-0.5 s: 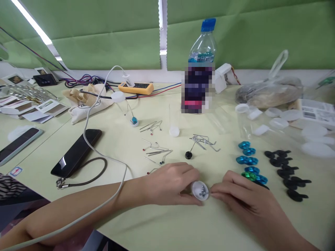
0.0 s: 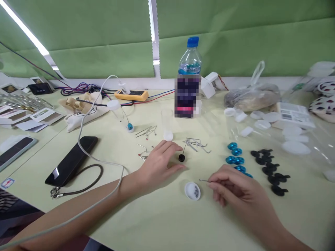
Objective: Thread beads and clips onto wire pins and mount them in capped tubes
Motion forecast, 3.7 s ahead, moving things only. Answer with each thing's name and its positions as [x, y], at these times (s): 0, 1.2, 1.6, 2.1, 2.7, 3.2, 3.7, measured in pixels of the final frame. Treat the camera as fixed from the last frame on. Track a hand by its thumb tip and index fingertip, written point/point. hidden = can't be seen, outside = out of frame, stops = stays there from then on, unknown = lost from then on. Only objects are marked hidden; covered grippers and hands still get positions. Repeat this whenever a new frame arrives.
small metal hex key: [205, 181] [208, 176] [206, 177] [205, 178] [206, 184] [208, 187] [205, 187]
black round base with wire pin: [182, 158] [191, 171] [193, 174] [194, 174] [194, 180] [194, 185] [194, 183]
left hand: [185, 165]/[183, 153] [198, 181]/[199, 173] [199, 184]/[199, 175] [201, 183]/[202, 174] [198, 187]/[201, 182] [197, 189]/[202, 187] [196, 186]/[204, 183]
right hand: [211, 181]/[209, 188] [217, 183]/[211, 184] [218, 183]/[210, 183] [219, 183]/[211, 184] [226, 189]/[213, 191] [231, 196]/[219, 198] [226, 196]/[213, 200]

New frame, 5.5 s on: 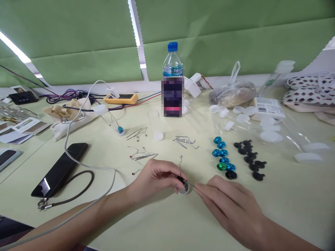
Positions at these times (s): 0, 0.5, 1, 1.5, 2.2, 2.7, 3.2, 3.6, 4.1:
small metal hex key: [192, 185] [191, 184] [191, 178] [191, 176] [191, 180] [192, 181] [190, 181] [192, 182] [189, 175]
black round base with wire pin: [181, 179] [180, 179] [176, 173] [175, 168] [177, 172] [178, 174] [177, 174] [176, 174] [172, 167]
left hand: [186, 187]/[189, 182] [183, 183]/[190, 182] [183, 178]/[184, 180] [181, 175]/[181, 174] [184, 178]/[183, 178] [184, 180]/[183, 180] [184, 182]/[184, 180] [184, 182]/[184, 180] [180, 172]/[179, 175]
right hand: [207, 191]/[195, 191] [192, 184]/[198, 199] [197, 172]/[189, 175] [208, 185]/[199, 184] [222, 206]/[196, 194] [209, 190]/[201, 192] [209, 192]/[202, 198] [205, 185]/[206, 197] [207, 185]/[194, 177]

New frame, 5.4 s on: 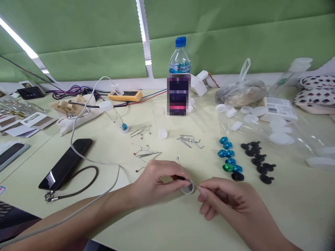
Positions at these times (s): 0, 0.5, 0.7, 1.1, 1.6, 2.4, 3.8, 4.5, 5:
small metal hex key: [195, 184] [193, 175] [194, 175] [196, 181] [194, 178] [193, 172] [195, 180] [192, 175] [190, 174]
black round base with wire pin: [181, 178] [179, 169] [179, 171] [180, 174] [180, 174] [177, 167] [180, 174] [179, 171] [178, 169]
left hand: [189, 185]/[194, 183] [187, 175]/[186, 176] [188, 177]/[188, 178] [188, 179]/[191, 182] [191, 181]/[189, 183] [187, 174]/[186, 175] [189, 182]/[191, 179] [188, 177]/[189, 176] [188, 176]/[188, 176]
right hand: [201, 188]/[197, 197] [229, 202]/[201, 184] [229, 199]/[201, 186] [212, 181]/[199, 175] [230, 199]/[201, 184] [209, 190]/[197, 178] [225, 197]/[200, 184] [227, 206]/[202, 182] [219, 193]/[195, 177]

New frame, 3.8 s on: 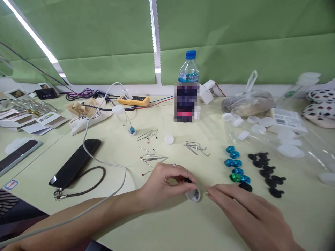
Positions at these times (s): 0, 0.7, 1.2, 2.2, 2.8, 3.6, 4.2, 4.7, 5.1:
small metal hex key: [202, 188] [200, 182] [198, 181] [200, 187] [202, 189] [203, 191] [203, 192] [201, 186] [202, 187]
black round base with wire pin: [187, 181] [187, 177] [186, 176] [188, 181] [188, 182] [189, 185] [190, 187] [187, 179] [187, 180]
left hand: [197, 189]/[198, 187] [195, 185]/[196, 184] [196, 183]/[196, 183] [196, 188]/[199, 189] [196, 190]/[198, 191] [199, 196]/[200, 192] [199, 196]/[202, 195] [197, 187]/[197, 188] [198, 188]/[197, 189]
right hand: [233, 208]/[208, 193] [236, 218]/[210, 191] [228, 203]/[204, 184] [233, 208]/[205, 192] [239, 221]/[209, 200] [240, 229]/[214, 199] [217, 198]/[206, 202] [222, 206]/[206, 195] [213, 195]/[204, 193]

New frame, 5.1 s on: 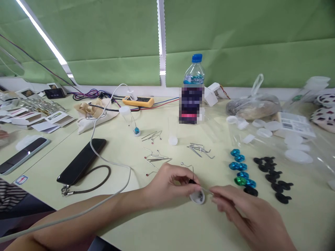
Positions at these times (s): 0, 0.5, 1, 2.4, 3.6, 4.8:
small metal hex key: [206, 190] [206, 190] [204, 181] [215, 161] hidden hidden
black round base with wire pin: [192, 182] [192, 182] [189, 174] [185, 167] [188, 175] [187, 174]
black plastic clip with stem: [258, 161] [258, 161] [258, 161] [258, 161] [258, 161] [281, 150]
left hand: [203, 190]/[202, 191] [203, 191]/[203, 190] [199, 181]/[198, 184] [189, 162]/[193, 166] [197, 185]/[194, 181] [191, 172]/[197, 176]
right hand: [218, 198]/[209, 196] [217, 197]/[208, 201] [219, 195]/[209, 190] [233, 177]/[226, 164] [291, 143]/[282, 141] [290, 149]/[285, 151]

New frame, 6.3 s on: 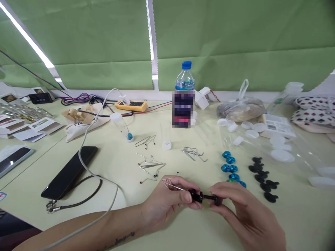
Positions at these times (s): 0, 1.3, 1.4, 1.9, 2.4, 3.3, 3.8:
black round base with wire pin: [195, 196] [194, 203] [194, 204] [194, 205] [194, 205] [195, 206] [196, 208]
black plastic clip with stem: [215, 199] [211, 212] stops
left hand: [195, 198]/[196, 191] [194, 209]/[192, 198] [195, 209]/[192, 198] [197, 215]/[192, 201] [198, 221]/[194, 202] [198, 222]/[195, 204] [198, 227]/[195, 207]
right hand: [216, 203]/[215, 197] [213, 211]/[211, 211] [214, 208]/[212, 209] [216, 219]/[210, 216] [214, 215]/[208, 210] [209, 217]/[209, 210] [212, 214]/[207, 207]

